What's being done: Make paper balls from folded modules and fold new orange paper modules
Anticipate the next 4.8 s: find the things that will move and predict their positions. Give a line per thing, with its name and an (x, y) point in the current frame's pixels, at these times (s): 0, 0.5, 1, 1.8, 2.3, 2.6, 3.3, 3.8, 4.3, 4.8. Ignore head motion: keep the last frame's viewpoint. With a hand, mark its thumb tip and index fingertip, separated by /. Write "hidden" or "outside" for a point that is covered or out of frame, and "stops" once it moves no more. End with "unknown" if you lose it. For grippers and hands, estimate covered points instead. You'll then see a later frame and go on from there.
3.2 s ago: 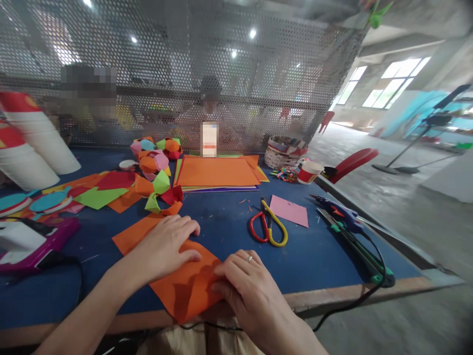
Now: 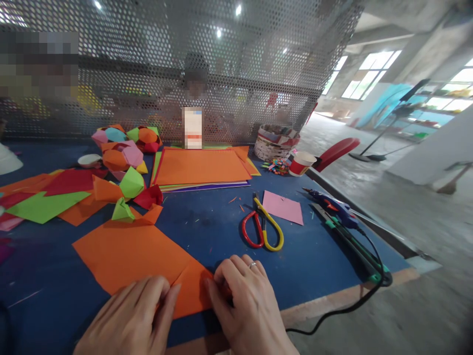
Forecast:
right hand: (215, 275)/(218, 290) (213, 275)/(217, 288) (218, 287)/(219, 267) (224, 280)/(220, 263) (234, 283)/(231, 259) (253, 288)/(236, 268) (245, 304)/(229, 296) (233, 283)/(237, 297) (220, 291)/(237, 298) (217, 291)/(234, 286)

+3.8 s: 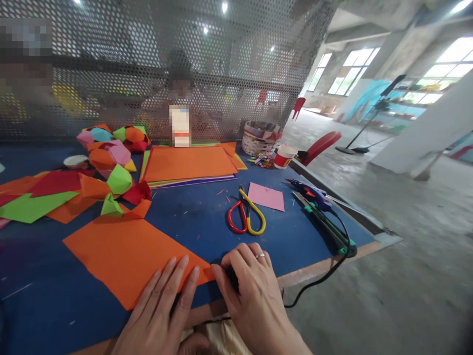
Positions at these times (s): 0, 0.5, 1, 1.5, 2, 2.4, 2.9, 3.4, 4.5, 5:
left hand: (208, 342)/(195, 277) (211, 332)/(196, 276) (215, 328)/(194, 267) (211, 315)/(191, 265) (218, 318)/(191, 264) (215, 330)/(203, 272) outside/(136, 310) (185, 354)/(176, 304) unknown
right hand: (219, 264)/(222, 276) (207, 273)/(222, 276) (204, 273)/(220, 267) (202, 274)/(219, 267) (218, 264)/(220, 263) (219, 263)/(221, 263) (220, 263)/(221, 261) (217, 265)/(218, 258) (233, 265)/(235, 238) (207, 271)/(202, 253)

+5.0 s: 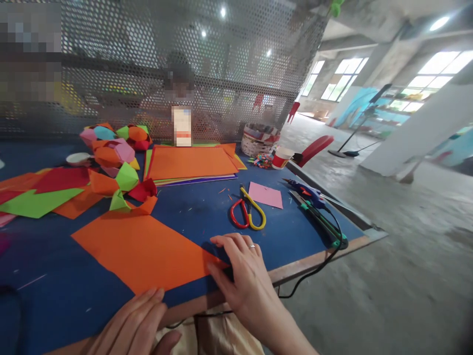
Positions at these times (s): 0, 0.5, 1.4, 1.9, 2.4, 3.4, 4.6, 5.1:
orange paper sheet: (144, 250) (149, 262) (161, 286) (229, 252) (201, 248) (191, 238) stops
unfinished multicolor paper module ball: (125, 190) (128, 198) (135, 197) (130, 195) stops
right hand: (213, 263)/(209, 246) (204, 308)/(203, 269) (218, 290)/(190, 305) (272, 274)/(261, 277) (230, 285)/(218, 292) (220, 257)/(219, 254) (217, 243)/(215, 243) (219, 243)/(215, 244)

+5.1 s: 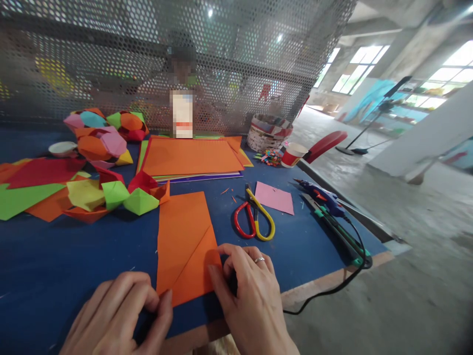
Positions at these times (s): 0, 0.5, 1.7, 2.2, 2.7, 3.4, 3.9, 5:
right hand: (219, 259)/(215, 259) (219, 262)/(216, 255) (216, 262)/(216, 251) (215, 262)/(217, 249) (195, 278)/(215, 244) (231, 270)/(241, 239) (190, 289)/(205, 242) (212, 321)/(186, 297)

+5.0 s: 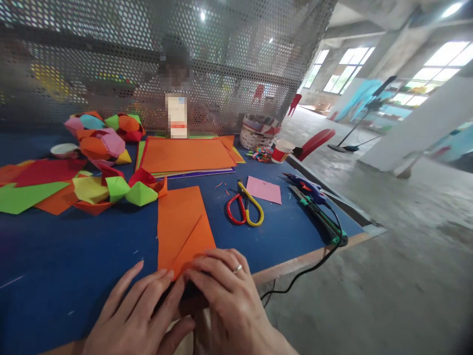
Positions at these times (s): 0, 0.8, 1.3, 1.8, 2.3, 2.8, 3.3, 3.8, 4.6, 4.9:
orange paper sheet: (184, 231) (185, 232) (185, 233) (184, 232) (201, 220) (201, 220) (201, 220) (201, 220) (200, 212) (201, 212)
left hand: (183, 309)/(183, 281) (168, 306)/(175, 291) (160, 306)/(174, 293) (161, 299)/(171, 287) (196, 285)/(196, 258) (225, 316)/(231, 311) (211, 335)/(192, 338) unknown
right hand: (208, 289)/(185, 269) (220, 283)/(196, 272) (232, 277)/(207, 268) (260, 226)/(246, 220) (290, 220)/(281, 214) (219, 297)/(221, 263) (215, 295)/(216, 272) (247, 234)/(239, 227) (313, 214)/(314, 211) (311, 215)/(314, 208)

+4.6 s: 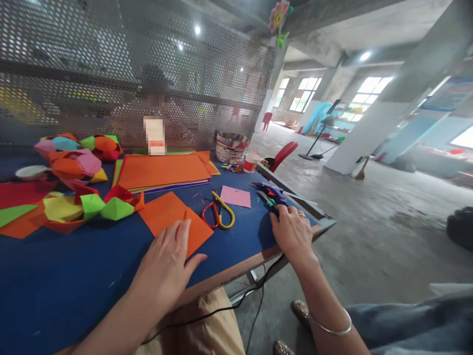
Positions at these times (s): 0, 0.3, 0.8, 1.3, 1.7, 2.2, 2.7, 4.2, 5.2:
orange paper sheet: (176, 221) (177, 221) (178, 222) (179, 220) (179, 222) (173, 239) stops
green and black utility knife: (282, 214) (280, 214) (257, 214) (247, 225) (241, 235) (231, 253) (228, 266) (219, 294) (209, 298)
left hand: (197, 248)/(188, 222) (190, 243)/(185, 220) (195, 247)/(184, 221) (197, 248)/(182, 216) (191, 247)/(186, 223) (169, 266)/(171, 244) (188, 248)/(203, 231) (191, 259)/(202, 240) (192, 260)/(203, 240)
right hand: (274, 213)/(277, 211) (274, 214)/(277, 209) (254, 215)/(249, 206) (247, 225)/(240, 214) (245, 237)/(237, 222) (244, 259)/(231, 244) (254, 276)/(226, 260) (248, 312)/(217, 285) (231, 319)/(203, 291)

